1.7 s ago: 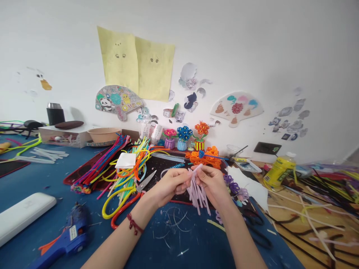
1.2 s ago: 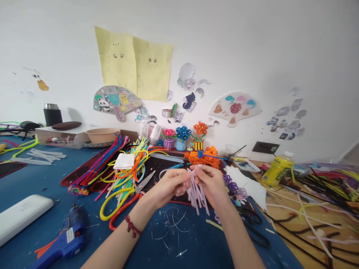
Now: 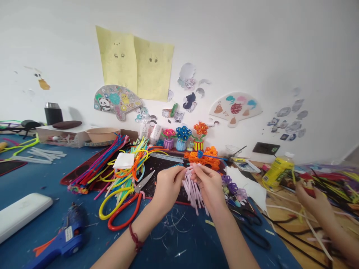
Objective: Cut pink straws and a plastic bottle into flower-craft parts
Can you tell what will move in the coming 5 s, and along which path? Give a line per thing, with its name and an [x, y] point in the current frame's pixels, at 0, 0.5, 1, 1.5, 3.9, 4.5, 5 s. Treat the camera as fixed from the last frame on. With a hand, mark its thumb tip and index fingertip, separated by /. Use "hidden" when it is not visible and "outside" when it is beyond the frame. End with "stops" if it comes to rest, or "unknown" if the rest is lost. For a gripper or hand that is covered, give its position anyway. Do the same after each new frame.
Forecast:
folded pink pipe cleaner piece: [189, 170] [190, 169] [190, 170] [189, 167] [182, 162] [165, 159] [166, 155]
red and yellow cartoon mouse figurine: [307, 185] [307, 185] [307, 185] [307, 185] hidden [167, 166] [175, 161]
left hand: [185, 170]/[188, 179] [188, 173]/[189, 171] [183, 177]/[189, 172] [185, 174]/[186, 169] [175, 169]/[177, 175] [164, 165]/[167, 173] [165, 163]/[168, 167]

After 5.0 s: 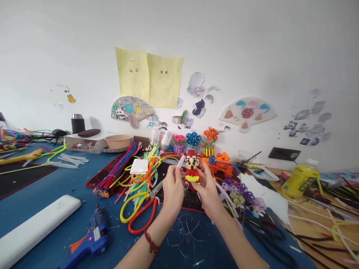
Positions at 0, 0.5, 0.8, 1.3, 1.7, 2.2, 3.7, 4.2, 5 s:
folded pink pipe cleaner piece: [181, 162] [184, 169] [187, 169] [185, 170] [190, 176] [192, 180] [185, 178] stops
red and yellow cartoon mouse figurine: [192, 169] [199, 168] [200, 165] [206, 166] [203, 165] [200, 164] [191, 164] [189, 165] [191, 163]
left hand: [179, 169]/[183, 173] [184, 173]/[185, 172] [188, 173]/[190, 175] [194, 173]/[191, 176] [196, 178]/[193, 184] [201, 181]/[200, 188] [189, 180]/[191, 183] [188, 180]/[191, 183] [188, 178]/[187, 182]
right hand: [190, 179]/[200, 159] [196, 176]/[201, 161] [197, 178]/[202, 159] [198, 176]/[202, 166] [198, 174]/[199, 161] [200, 175]/[202, 157] [193, 176]/[188, 169] [192, 177]/[189, 172] [193, 175]/[189, 172]

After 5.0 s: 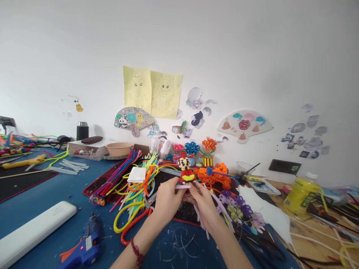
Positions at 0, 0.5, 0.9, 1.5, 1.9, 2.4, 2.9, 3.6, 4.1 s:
folded pink pipe cleaner piece: [182, 187] [182, 179] [180, 179] [179, 179] [177, 179] [177, 180] [177, 180] [174, 178] [180, 182]
red and yellow cartoon mouse figurine: [186, 171] [196, 167] [197, 173] [191, 172] [189, 171] [188, 173] [187, 172] [181, 170] [192, 177]
left hand: [183, 187]/[183, 191] [189, 180]/[189, 184] [189, 181]/[187, 184] [189, 185]/[188, 183] [189, 184]/[187, 187] [189, 184]/[186, 186] [193, 181]/[188, 183] [189, 179]/[186, 179] [195, 185]/[192, 185]
right hand: [188, 184]/[184, 181] [193, 181]/[192, 180] [189, 186]/[189, 181] [186, 187]/[184, 184] [185, 187]/[183, 187] [181, 189]/[181, 188] [183, 188]/[182, 182] [229, 179]/[248, 172] [194, 189]/[191, 178]

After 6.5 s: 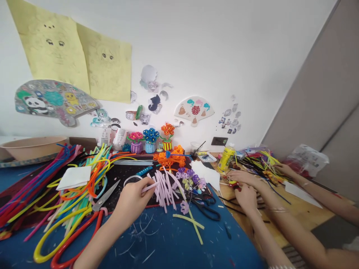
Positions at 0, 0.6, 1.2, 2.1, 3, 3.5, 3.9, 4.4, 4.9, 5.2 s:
folded pink pipe cleaner piece: [149, 187] [150, 178] [154, 179] [154, 182] [156, 182] [158, 184] [160, 184] [161, 184] [161, 184] [159, 179]
left hand: [154, 187]/[154, 191] [152, 177]/[153, 190] [154, 181]/[149, 196] [158, 185]/[150, 199] [156, 187]/[156, 185] [155, 190]/[152, 198] [155, 193]/[152, 199] [150, 197]/[152, 203] [156, 193]/[153, 202] [152, 182]/[153, 193]
right hand: [238, 189]/[239, 186] [151, 177]/[147, 179] [156, 180]/[158, 193] [156, 182]/[151, 185] [158, 180]/[154, 179] [160, 179]/[159, 185] [163, 178]/[160, 179] [165, 177]/[163, 177] [166, 176]/[164, 176] [168, 174]/[165, 175]

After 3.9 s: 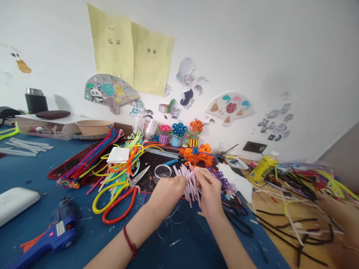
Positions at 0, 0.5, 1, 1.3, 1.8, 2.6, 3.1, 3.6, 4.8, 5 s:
left hand: [184, 183]/[181, 188] [178, 185]/[180, 191] [185, 183]/[181, 191] [184, 172]/[183, 182] [180, 174]/[177, 184] [179, 176]/[180, 182] [178, 181]/[178, 190] [190, 175]/[185, 180] stops
right hand: [195, 170]/[191, 170] [197, 169]/[194, 170] [198, 168]/[195, 169] [201, 167]/[196, 168] [186, 175]/[183, 178] [185, 176]/[184, 185] [184, 178]/[182, 188] [188, 176]/[186, 187] [189, 176]/[188, 192] [188, 177]/[188, 193]

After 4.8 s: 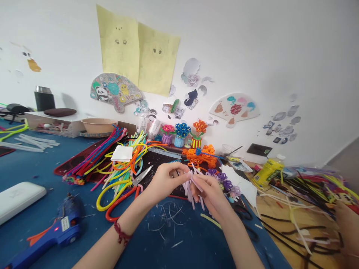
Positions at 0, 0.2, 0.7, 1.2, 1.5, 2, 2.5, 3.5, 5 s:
folded pink pipe cleaner piece: [191, 176] [191, 179] [204, 177] [199, 173] [211, 167] [199, 173] [194, 173] hidden hidden
straight pink pipe cleaner piece: hidden hidden hidden hidden hidden hidden hidden [181, 175] [173, 163]
left hand: [192, 175]/[190, 177] [193, 176]/[190, 179] [183, 166]/[183, 170] [177, 163]/[179, 174] [197, 211]/[198, 223] [188, 202]/[189, 214] [196, 234]/[187, 253] [197, 241]/[193, 255] [180, 162]/[179, 171]
right hand: [193, 176]/[192, 192] [192, 177]/[192, 194] [204, 169]/[201, 173] [197, 172]/[194, 175] [214, 162]/[212, 162] [201, 168]/[203, 180] [191, 172]/[194, 182] [182, 183]/[184, 181] [196, 174]/[198, 175]

